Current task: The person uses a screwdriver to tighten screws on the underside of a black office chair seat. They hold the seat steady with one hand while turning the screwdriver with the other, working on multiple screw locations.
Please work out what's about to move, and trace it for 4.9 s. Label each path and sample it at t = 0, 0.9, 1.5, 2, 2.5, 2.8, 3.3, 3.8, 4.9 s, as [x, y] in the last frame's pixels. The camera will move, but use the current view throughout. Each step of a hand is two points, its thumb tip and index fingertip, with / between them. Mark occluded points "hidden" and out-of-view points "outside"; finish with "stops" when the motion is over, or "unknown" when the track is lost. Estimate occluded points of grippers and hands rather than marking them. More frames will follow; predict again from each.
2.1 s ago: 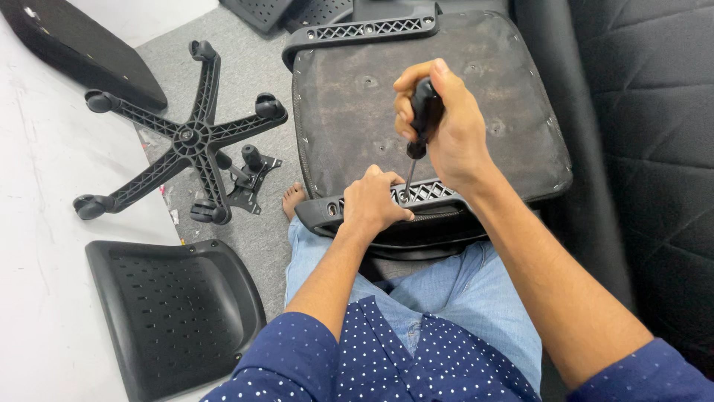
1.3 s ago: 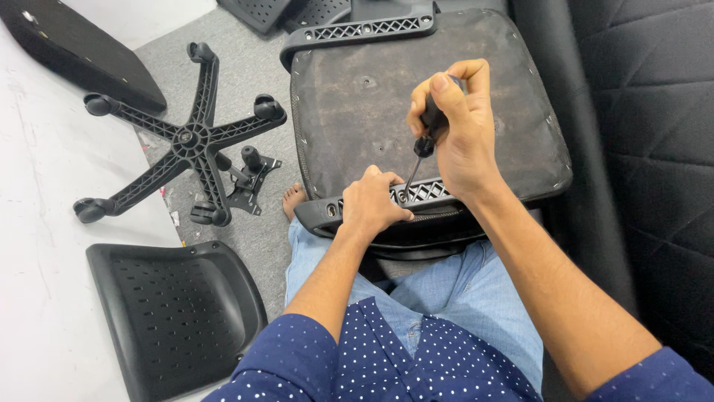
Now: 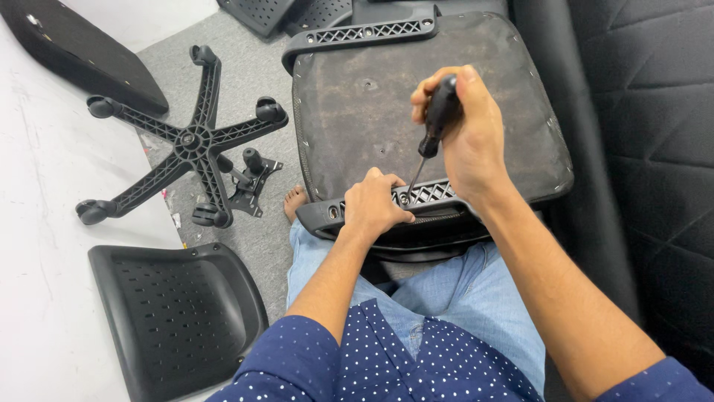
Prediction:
black-handled screwdriver: [433, 134] [436, 143] [425, 144] [433, 140] [439, 139] [434, 139] [424, 145] [429, 147] [429, 134]
right hand: [466, 75]/[438, 89] [478, 81]/[454, 94] [437, 89]/[439, 94] [456, 84]/[445, 87] [475, 82]/[458, 87] [465, 86]/[444, 103] [446, 94]/[427, 106] [437, 93]/[446, 102] [454, 78]/[420, 94]

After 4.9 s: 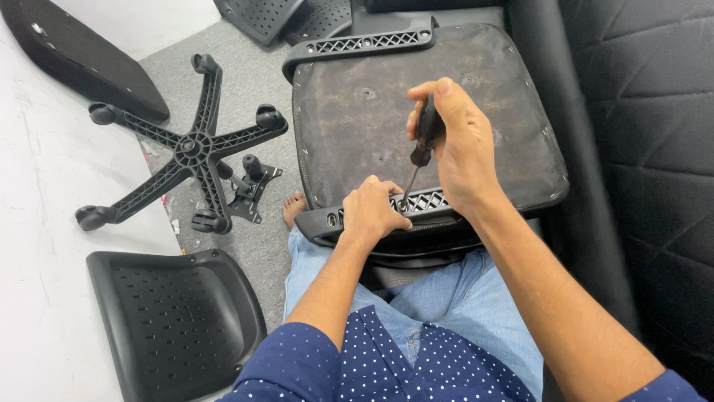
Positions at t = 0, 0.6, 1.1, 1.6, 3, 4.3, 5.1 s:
black-handled screwdriver: [424, 143] [420, 146] [417, 155] [425, 161] [430, 148] [447, 155] [434, 159]
right hand: [447, 88]/[415, 103] [453, 88]/[419, 104] [432, 101]/[430, 117] [434, 110]/[438, 120] [447, 94]/[433, 92] [473, 96]/[461, 103] [464, 111]/[448, 118]

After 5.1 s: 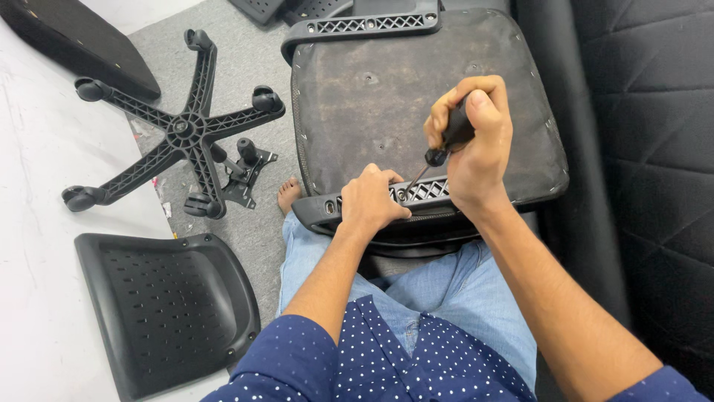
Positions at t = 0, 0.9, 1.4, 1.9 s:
black-handled screwdriver: [443, 147] [483, 115] [425, 199] [414, 182]
left hand: [408, 216]/[400, 186] [409, 187]/[398, 189] [417, 193]/[399, 198] [405, 163]/[403, 186]
right hand: [477, 98]/[459, 106] [440, 121]/[450, 122] [411, 207]/[415, 193] [402, 181]/[410, 179]

